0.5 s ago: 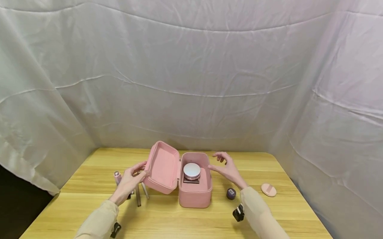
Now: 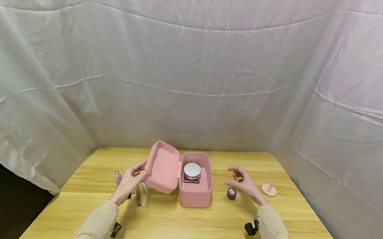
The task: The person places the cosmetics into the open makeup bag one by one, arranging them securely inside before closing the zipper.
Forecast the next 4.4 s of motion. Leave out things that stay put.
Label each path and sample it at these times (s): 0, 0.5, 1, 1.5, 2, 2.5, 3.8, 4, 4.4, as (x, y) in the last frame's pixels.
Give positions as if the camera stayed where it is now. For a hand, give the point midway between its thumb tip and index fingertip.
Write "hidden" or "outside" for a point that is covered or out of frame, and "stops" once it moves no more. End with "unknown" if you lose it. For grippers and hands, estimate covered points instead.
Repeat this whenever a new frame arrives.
small purple jar: (232, 193) (231, 194) (231, 193) (231, 192) (232, 190) (234, 184) (225, 166) (221, 163) (215, 159)
right hand: (228, 175) (232, 190) (231, 193) (230, 194) (231, 190) (233, 183) (225, 165) (221, 162) (215, 159)

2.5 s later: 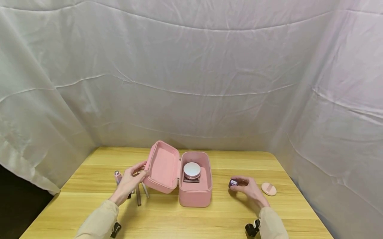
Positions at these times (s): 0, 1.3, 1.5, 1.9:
small purple jar: (233, 184) (225, 165) (221, 163) (215, 159)
right hand: (232, 183) (225, 165) (221, 162) (215, 158)

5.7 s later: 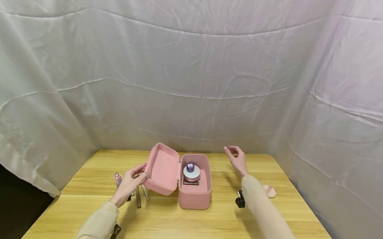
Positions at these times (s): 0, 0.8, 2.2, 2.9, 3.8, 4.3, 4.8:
round peach powder puff: (270, 191) (270, 191) (268, 191) (267, 191) (267, 185) (262, 176) (252, 167)
right hand: (227, 148) (259, 173) (269, 197) (268, 191) (267, 183) (263, 175) (253, 167)

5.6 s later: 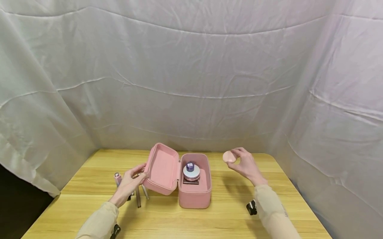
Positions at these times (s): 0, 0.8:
round peach powder puff: (229, 157) (209, 160)
right hand: (230, 158) (210, 160)

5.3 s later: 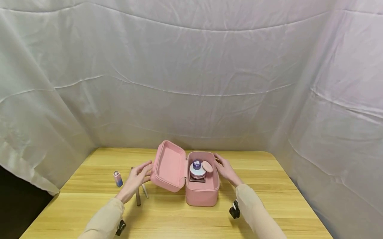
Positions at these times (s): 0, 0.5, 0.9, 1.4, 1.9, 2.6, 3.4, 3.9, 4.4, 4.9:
white-handled makeup brush: (144, 189) (144, 189) (142, 181) (141, 179) (142, 177) (143, 177) (140, 174) (139, 162) (151, 151) (168, 145)
left hand: (152, 163) (143, 173) (147, 182) (145, 193) (142, 184) (140, 180) (141, 168) (139, 155) (152, 144) (171, 141)
right hand: (215, 158) (219, 165) (218, 167) stops

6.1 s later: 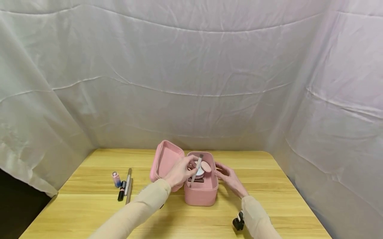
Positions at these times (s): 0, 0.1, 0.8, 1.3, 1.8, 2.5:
white-handled makeup brush: (196, 171) (196, 172) (198, 178) (201, 185) stops
left hand: (200, 165) (201, 168) (199, 178) (197, 175) (197, 174) (184, 155)

